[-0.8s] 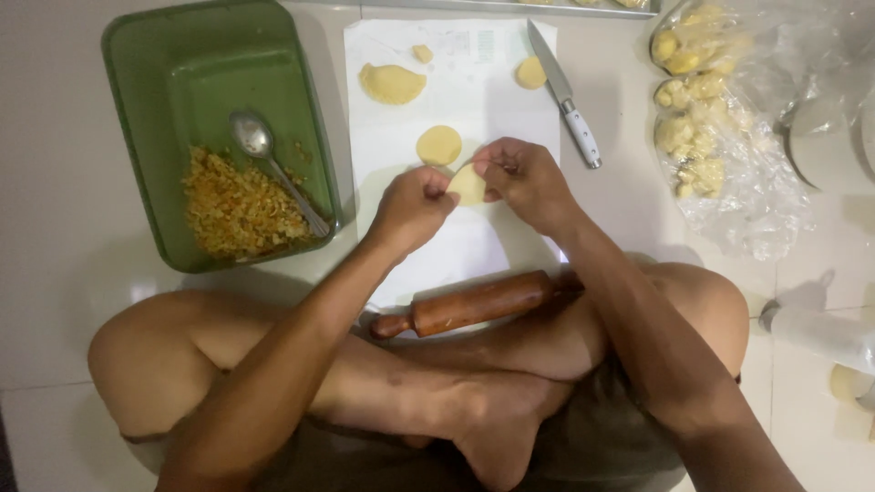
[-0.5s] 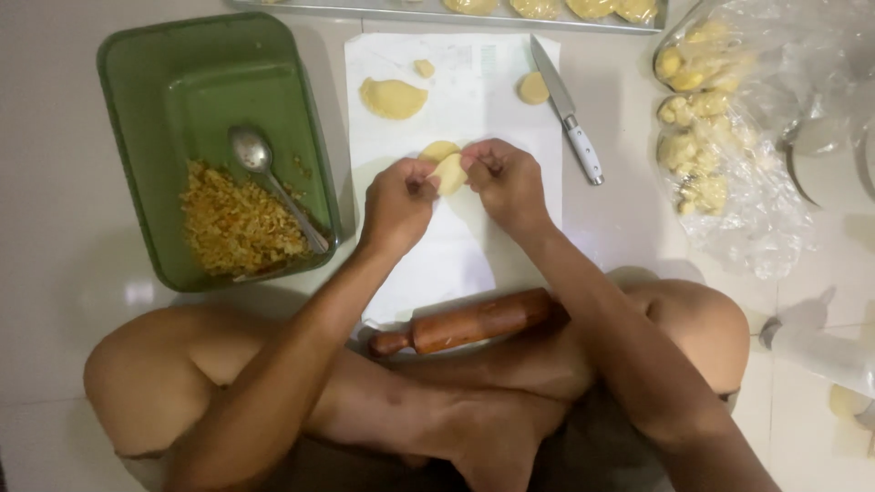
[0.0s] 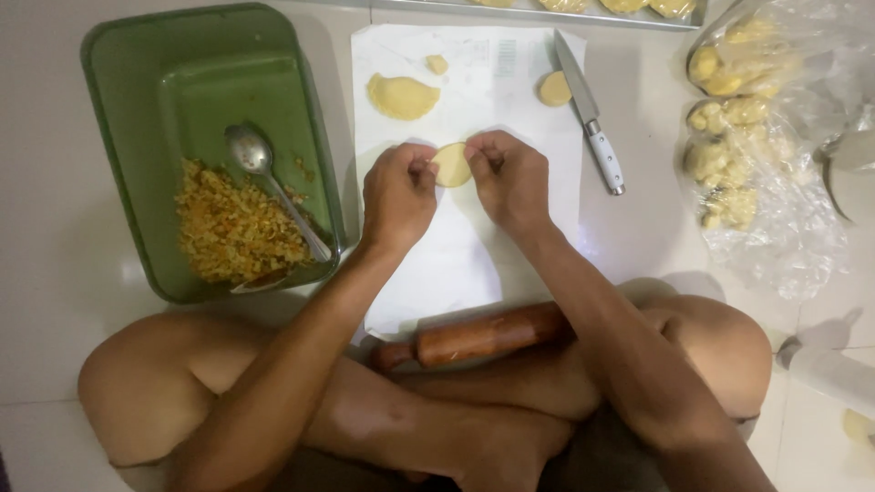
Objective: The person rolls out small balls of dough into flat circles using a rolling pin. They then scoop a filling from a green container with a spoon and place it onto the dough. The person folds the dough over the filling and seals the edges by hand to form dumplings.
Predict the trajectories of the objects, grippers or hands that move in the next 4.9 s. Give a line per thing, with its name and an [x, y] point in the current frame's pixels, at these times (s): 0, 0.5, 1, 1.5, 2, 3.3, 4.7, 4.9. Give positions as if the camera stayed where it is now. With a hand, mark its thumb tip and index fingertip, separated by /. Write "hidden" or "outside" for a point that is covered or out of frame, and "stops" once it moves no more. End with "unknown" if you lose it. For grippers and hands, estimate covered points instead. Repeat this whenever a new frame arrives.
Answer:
flat yellow dough disc: [451, 164] [449, 166] [477, 159] [481, 215] [481, 215] [481, 215] [507, 240] [505, 237]
flat yellow dough disc: [449, 162] [449, 165] [474, 163] hidden hidden hidden hidden hidden
wooden rolling pin: [489, 335] [489, 335] [489, 335] [492, 332] [501, 224] [494, 252] [488, 290] [490, 290]
left hand: [432, 165]/[433, 157] [426, 168]/[416, 155] [410, 163]/[410, 152] [406, 170]/[409, 159] [477, 202]/[456, 201] [462, 216]/[441, 187] [492, 218]/[489, 211] [476, 220]/[463, 205]
right hand: [472, 152]/[467, 150] [462, 157]/[466, 140] [480, 177]/[486, 153] [512, 354]/[498, 309] [501, 251]/[517, 203] [509, 270]/[517, 222] [500, 317]/[497, 274] [500, 316]/[496, 275]

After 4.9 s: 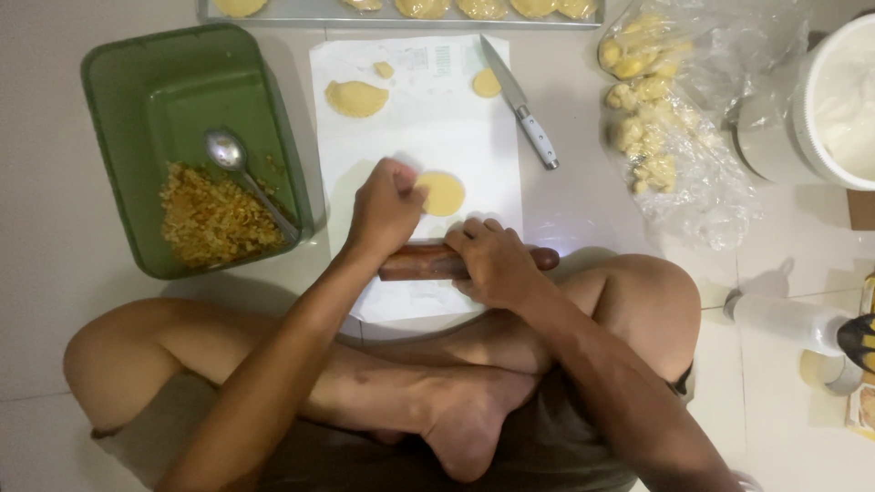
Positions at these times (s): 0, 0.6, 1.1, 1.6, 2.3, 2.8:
flat yellow dough disc: [440, 194] [426, 186] [411, 177] stops
wooden rolling pin: [447, 261] [441, 197] [438, 207] [438, 203] [439, 201] [439, 169]
left hand: [423, 191]/[411, 181] [405, 160]/[391, 175] [414, 200]/[395, 198] [415, 193]/[396, 188] [417, 220]/[395, 192] [397, 132]/[384, 135]
right hand: [458, 284]/[451, 246] [437, 204]/[445, 175] [450, 207]/[447, 179] [450, 203]/[443, 161] [457, 208]/[456, 171] [452, 135]/[452, 114]

